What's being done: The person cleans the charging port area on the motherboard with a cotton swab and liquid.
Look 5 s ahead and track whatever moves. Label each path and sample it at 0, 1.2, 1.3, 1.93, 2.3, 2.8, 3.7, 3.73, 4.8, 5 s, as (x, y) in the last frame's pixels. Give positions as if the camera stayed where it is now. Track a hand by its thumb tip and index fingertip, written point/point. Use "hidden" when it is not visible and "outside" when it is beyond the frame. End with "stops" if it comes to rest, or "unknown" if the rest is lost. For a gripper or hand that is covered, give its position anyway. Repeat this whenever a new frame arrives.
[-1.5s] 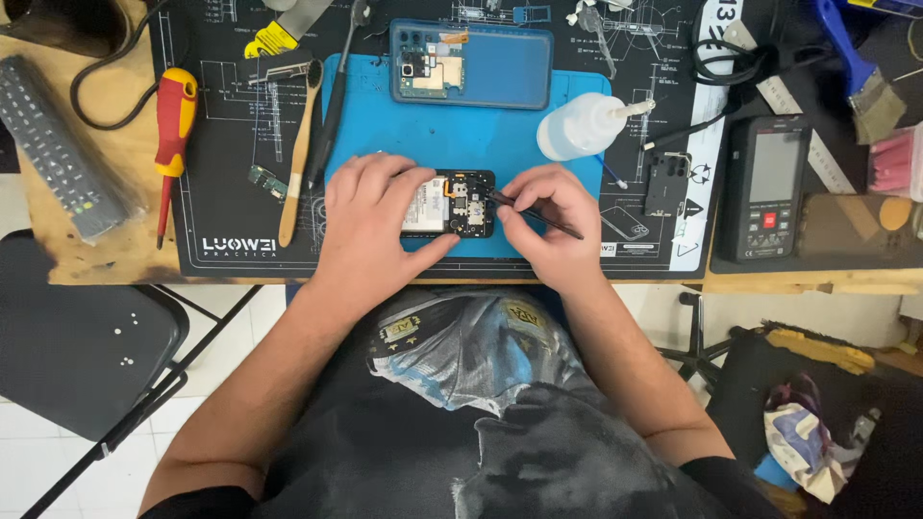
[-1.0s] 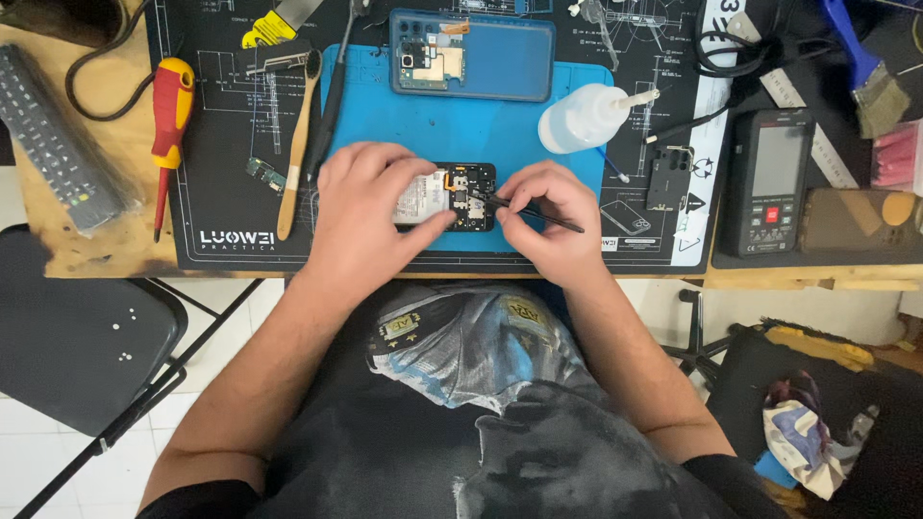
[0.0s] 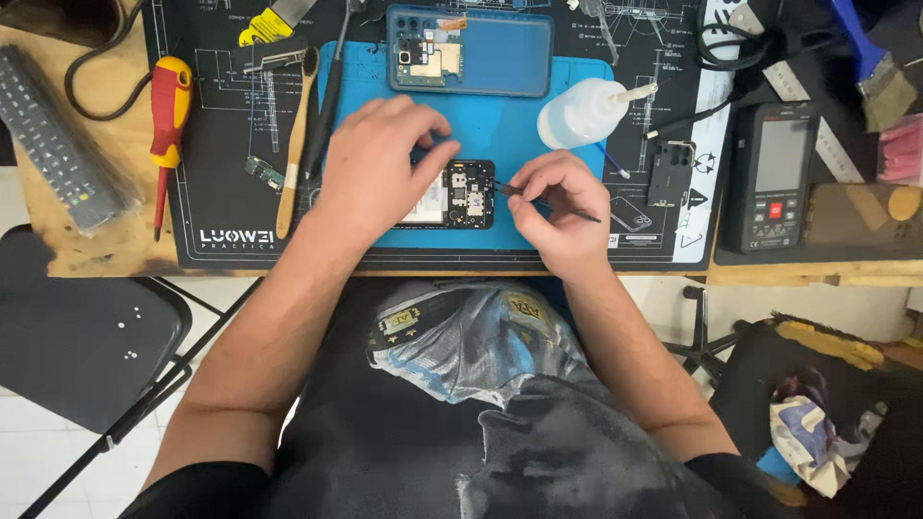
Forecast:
left hand: (451, 154)/(445, 140) (450, 167)/(447, 146) (452, 167)/(447, 146) (444, 157)/(448, 145) (441, 162)/(449, 152) (436, 215)/(436, 175) (442, 235)/(436, 168) stops

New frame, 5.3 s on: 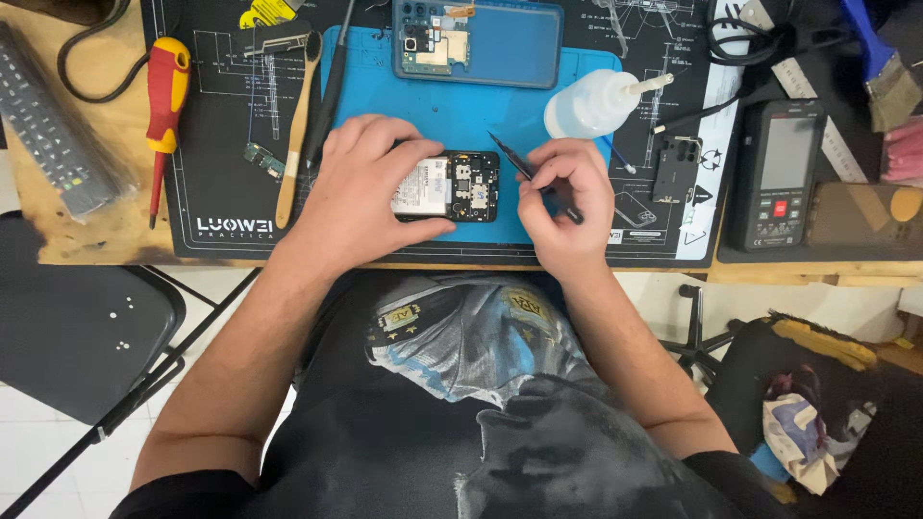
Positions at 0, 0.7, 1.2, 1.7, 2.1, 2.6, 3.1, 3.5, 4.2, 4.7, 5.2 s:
opened black phone with exposed battery: (424, 186) (424, 186) (421, 179) (422, 175) (431, 180) (441, 180) (442, 185) (459, 193) (472, 192) stops
black tweezers: (535, 177) (538, 174) (547, 179) (541, 152) (532, 154) stops
small white strip: hidden hidden (240, 102) (243, 96) (307, 119) (323, 120) (340, 125) (365, 144) (360, 143) (365, 143) (370, 144)
left hand: (444, 231)/(441, 158) (392, 211)/(337, 126) (381, 232)/(352, 153) (397, 225)/(350, 155) (412, 243)/(365, 166) (433, 249)/(384, 163) (486, 296)/(402, 186) (467, 247)/(438, 221) (437, 220)/(432, 226) (438, 221)/(433, 224) (446, 224)/(436, 224)
right hand: (529, 186)/(540, 195) (534, 195)/(546, 215) (540, 195)/(553, 206) (524, 208)/(524, 205) (515, 208)/(522, 205) (516, 207)/(523, 204) (466, 248)/(494, 221) (511, 203)/(499, 195) (523, 197)/(518, 197) stops

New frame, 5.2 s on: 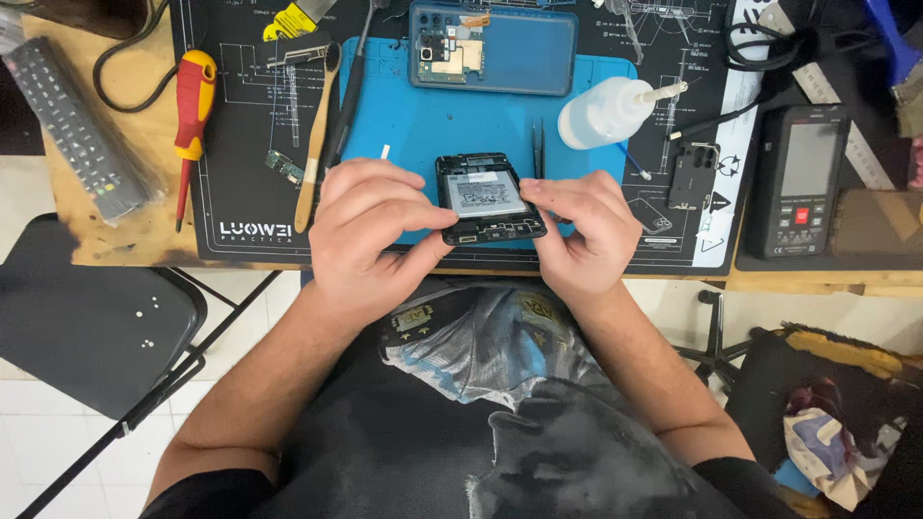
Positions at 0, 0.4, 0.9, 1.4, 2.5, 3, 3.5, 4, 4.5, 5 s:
opened black phone with exposed battery: (486, 198) (486, 200) (488, 197) (478, 217) (469, 177) stops
blue-stemmed cotton swab: (633, 160) (633, 160) (633, 160) (633, 160) (633, 160) (610, 180) (588, 198) (503, 242) (483, 247) (449, 233)
small white strip: (385, 150) hidden hidden hidden hidden hidden hidden (353, 202) stops
left hand: (458, 228)/(448, 228) (404, 215)/(410, 183) (408, 191)/(405, 195) (437, 231)/(441, 234) (453, 260)/(446, 200) (452, 257)/(448, 207) (453, 249)/(451, 216) (484, 247)/(482, 243) (483, 249)/(485, 244) (473, 235)/(473, 241)
right hand: (540, 202)/(531, 204) (537, 202)/(533, 206) (531, 201)/(525, 196) (526, 227)/(512, 229) (560, 217)/(559, 217) (635, 159)/(635, 156) (591, 221)/(596, 202) (514, 249)/(521, 242) (499, 254)/(503, 252) (570, 154)/(664, 63)

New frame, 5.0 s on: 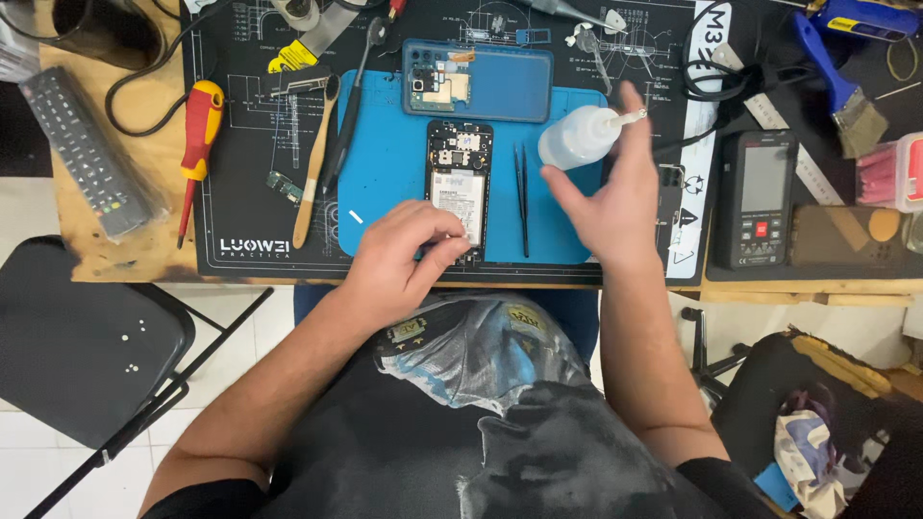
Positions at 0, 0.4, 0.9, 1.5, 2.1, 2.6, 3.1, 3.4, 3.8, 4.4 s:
translucent squeeze bottle: (581, 137) (573, 206) (604, 245) (603, 245) (608, 247) (610, 248) (624, 185) (610, 170) (593, 166) (593, 166)
blue-stemmed cotton swab: (440, 242) (408, 218) (414, 231) (416, 233) (415, 233) (416, 234) (424, 230) (428, 230) (449, 234) (498, 252)
left hand: (462, 247)/(462, 253) (422, 220)/(433, 214) (436, 232)/(443, 221) (440, 236)/(444, 227) (442, 234)/(444, 227) (441, 233)/(445, 227) (445, 231)/(448, 224) (444, 236)/(453, 231) (459, 240)/(468, 235) (499, 263)/(496, 253)
right hand: (549, 174)/(628, 94) (569, 256)/(615, 188) (614, 284)/(624, 217) (613, 278)/(620, 219) (615, 280)/(623, 218) (615, 282)/(625, 221) (598, 229)/(666, 159) (578, 211)/(631, 158) (566, 199)/(637, 148) (495, 269)/(511, 254)

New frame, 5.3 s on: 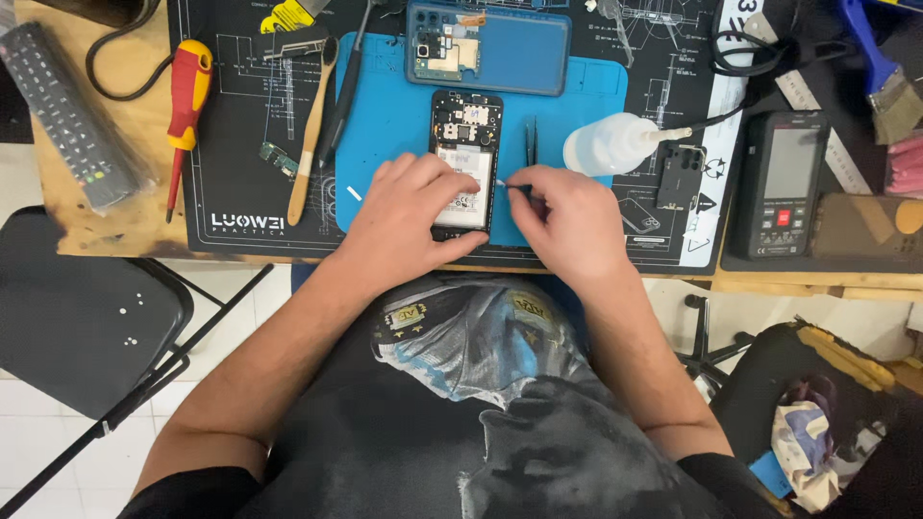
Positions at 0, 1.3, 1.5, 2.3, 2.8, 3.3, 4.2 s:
blue-stemmed cotton swab: (518, 186) (516, 174) (514, 212) (513, 215) (509, 237) (514, 183) (514, 215)
left hand: (475, 237)/(477, 197) (479, 241)/(480, 191) (478, 239)/(481, 191) (479, 259)/(480, 190) (476, 261)/(480, 189) (479, 260)/(482, 188) (481, 265)/(488, 181)
right hand: (518, 194)/(510, 188) (512, 177)/(508, 178) (508, 214)/(508, 214) (505, 216)/(506, 220) (500, 239)/(503, 241) (508, 186)/(507, 189) (509, 216)/(504, 215)

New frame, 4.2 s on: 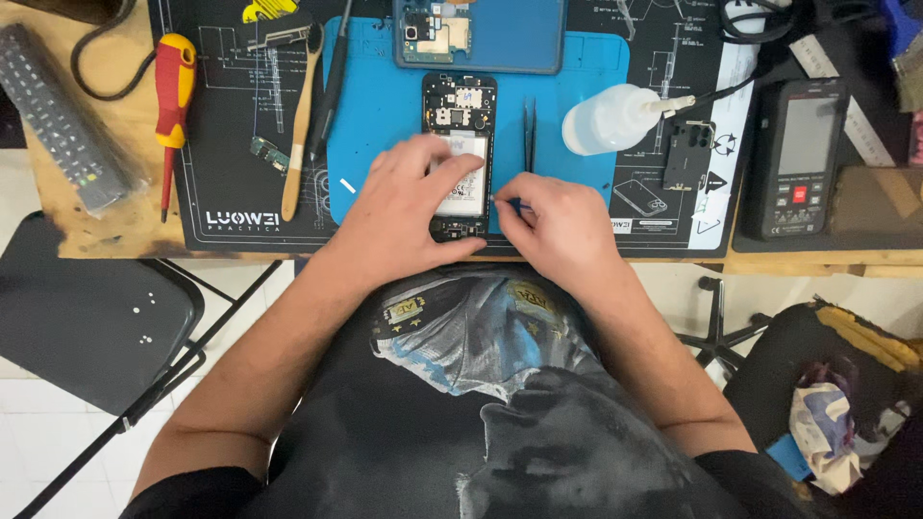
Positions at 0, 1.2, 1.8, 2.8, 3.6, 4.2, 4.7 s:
blue-stemmed cotton swab: (512, 203) (508, 160) (502, 124) (505, 126) (505, 151) (506, 148) (507, 136)
left hand: (479, 256)/(482, 169) (464, 265)/(478, 162) stops
right hand: (507, 204)/(502, 204) (502, 167)/(501, 167) (512, 131)/(511, 136) (508, 133)/(510, 135) (506, 158)/(506, 164) (504, 154)/(507, 158) (507, 141)/(508, 146)

